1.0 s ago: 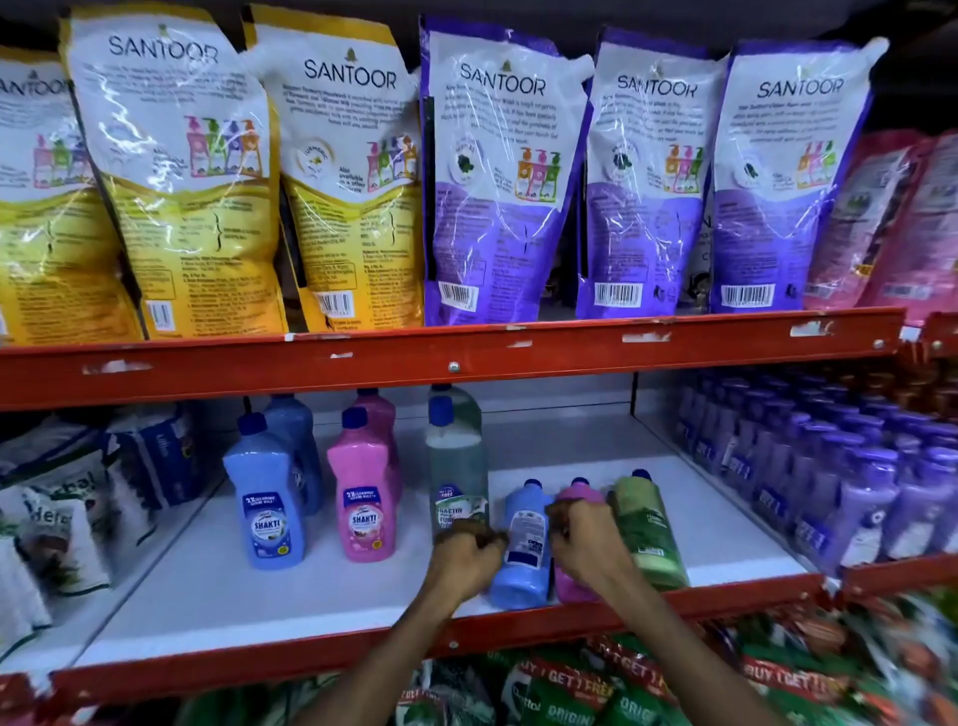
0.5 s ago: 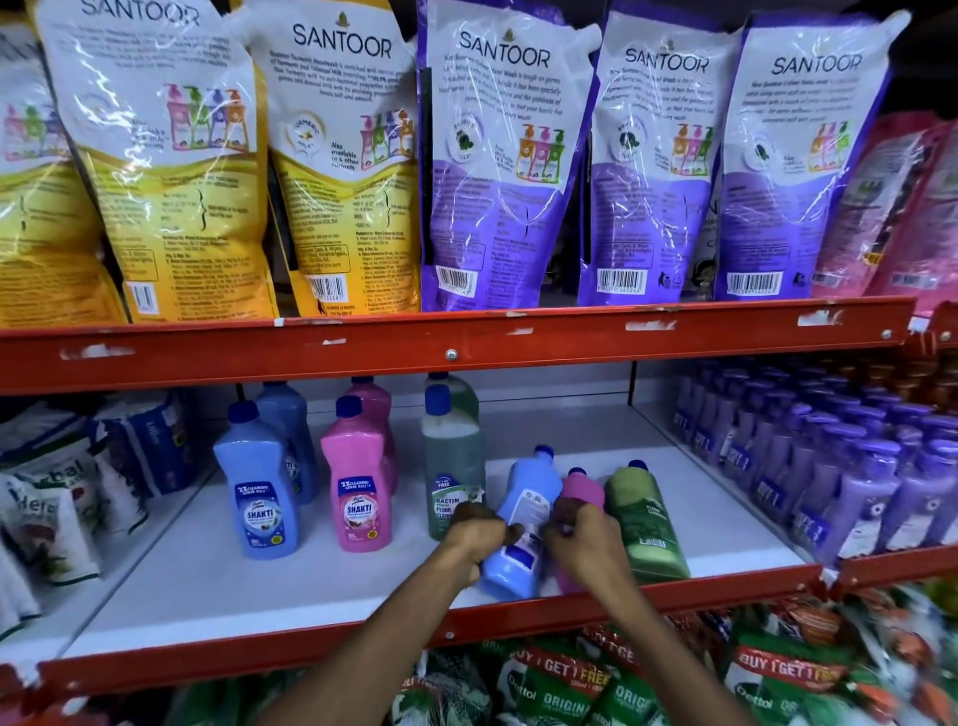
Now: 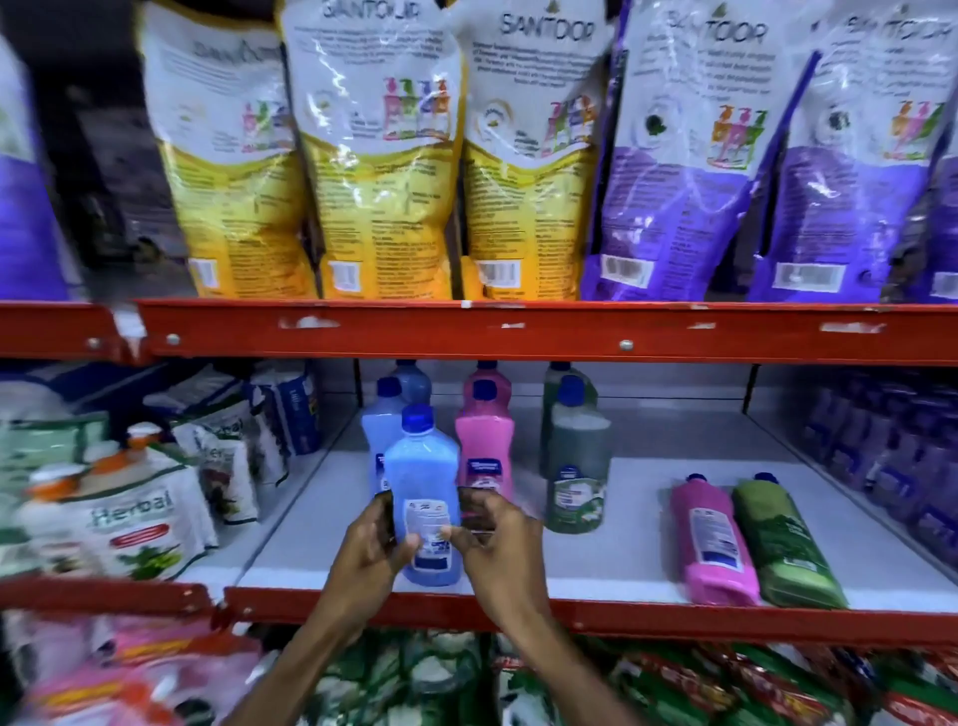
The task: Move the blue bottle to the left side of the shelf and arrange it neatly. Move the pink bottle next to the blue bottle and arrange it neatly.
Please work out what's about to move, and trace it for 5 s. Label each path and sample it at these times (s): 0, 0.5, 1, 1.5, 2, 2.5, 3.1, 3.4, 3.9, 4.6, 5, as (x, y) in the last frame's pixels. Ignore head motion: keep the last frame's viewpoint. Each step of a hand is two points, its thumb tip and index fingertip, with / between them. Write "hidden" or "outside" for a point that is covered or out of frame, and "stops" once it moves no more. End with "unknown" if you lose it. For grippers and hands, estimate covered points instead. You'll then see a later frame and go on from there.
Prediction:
blue cleaner bottle: (424, 498) (392, 501) (387, 498) (377, 507) stops
pink cleaner bottle: (713, 542) (713, 542) (713, 542) (713, 542) (713, 542) (717, 535) (544, 501) (488, 499) (488, 500) (493, 511) (493, 511)
left hand: (416, 537)/(417, 491) (364, 536)/(370, 531) (377, 538)/(370, 501) (362, 548)/(336, 496) (614, 557)/(597, 496) (723, 545)/(708, 548) (521, 545)/(527, 506) (469, 545)/(471, 506) (493, 551)/(460, 521) (505, 561)/(474, 502) (709, 551)/(689, 505)
right hand: (444, 529)/(448, 499) (429, 526)/(420, 491) (423, 536)/(405, 498) (418, 551)/(417, 499) (684, 538)/(696, 487) (728, 580)/(728, 584) (553, 548)/(564, 510) (510, 536)/(508, 499) (500, 557)/(502, 513) (567, 552)/(579, 488) (777, 548)/(793, 513)

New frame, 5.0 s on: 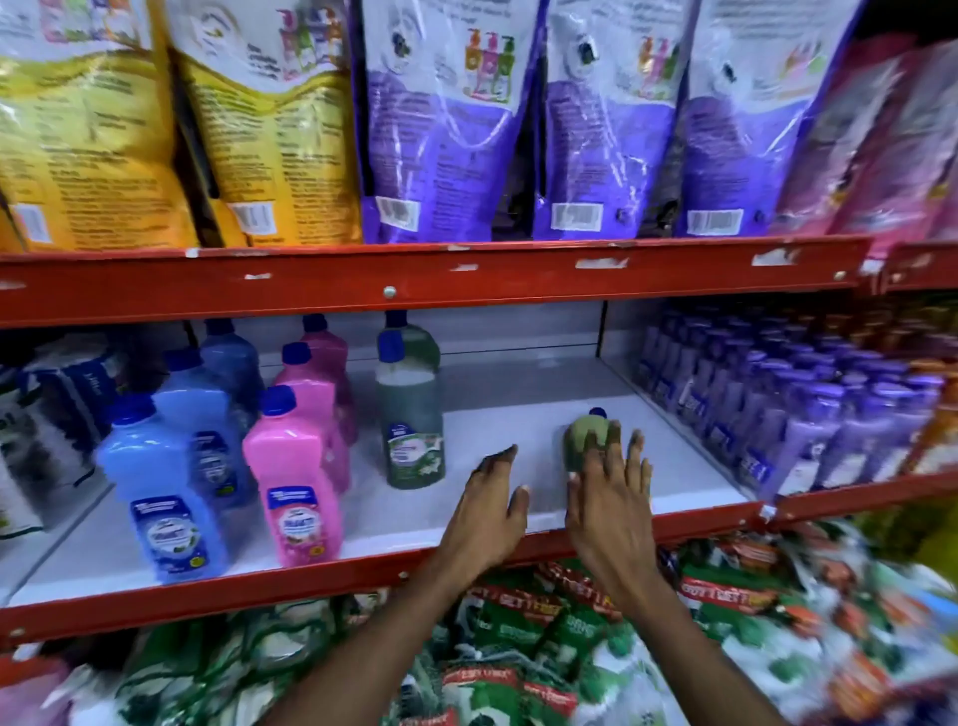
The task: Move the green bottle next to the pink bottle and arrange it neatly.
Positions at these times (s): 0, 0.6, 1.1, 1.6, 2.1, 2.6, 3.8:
green cleaner bottle: (590, 446) (539, 436) (435, 448) (425, 454) (414, 462) (416, 454) (416, 463)
left hand: (524, 485)/(513, 446) (522, 479)/(515, 451) (406, 502)/(407, 462) (408, 500)/(395, 456) (408, 505)/(384, 469) (352, 533)/(257, 502) (225, 539)/(132, 498)
right hand: (579, 474)/(597, 441) (554, 468)/(554, 447) (473, 483)/(463, 438) (461, 485)/(444, 453) (458, 496)/(441, 468) (367, 526)/(455, 461) (259, 534)/(338, 483)

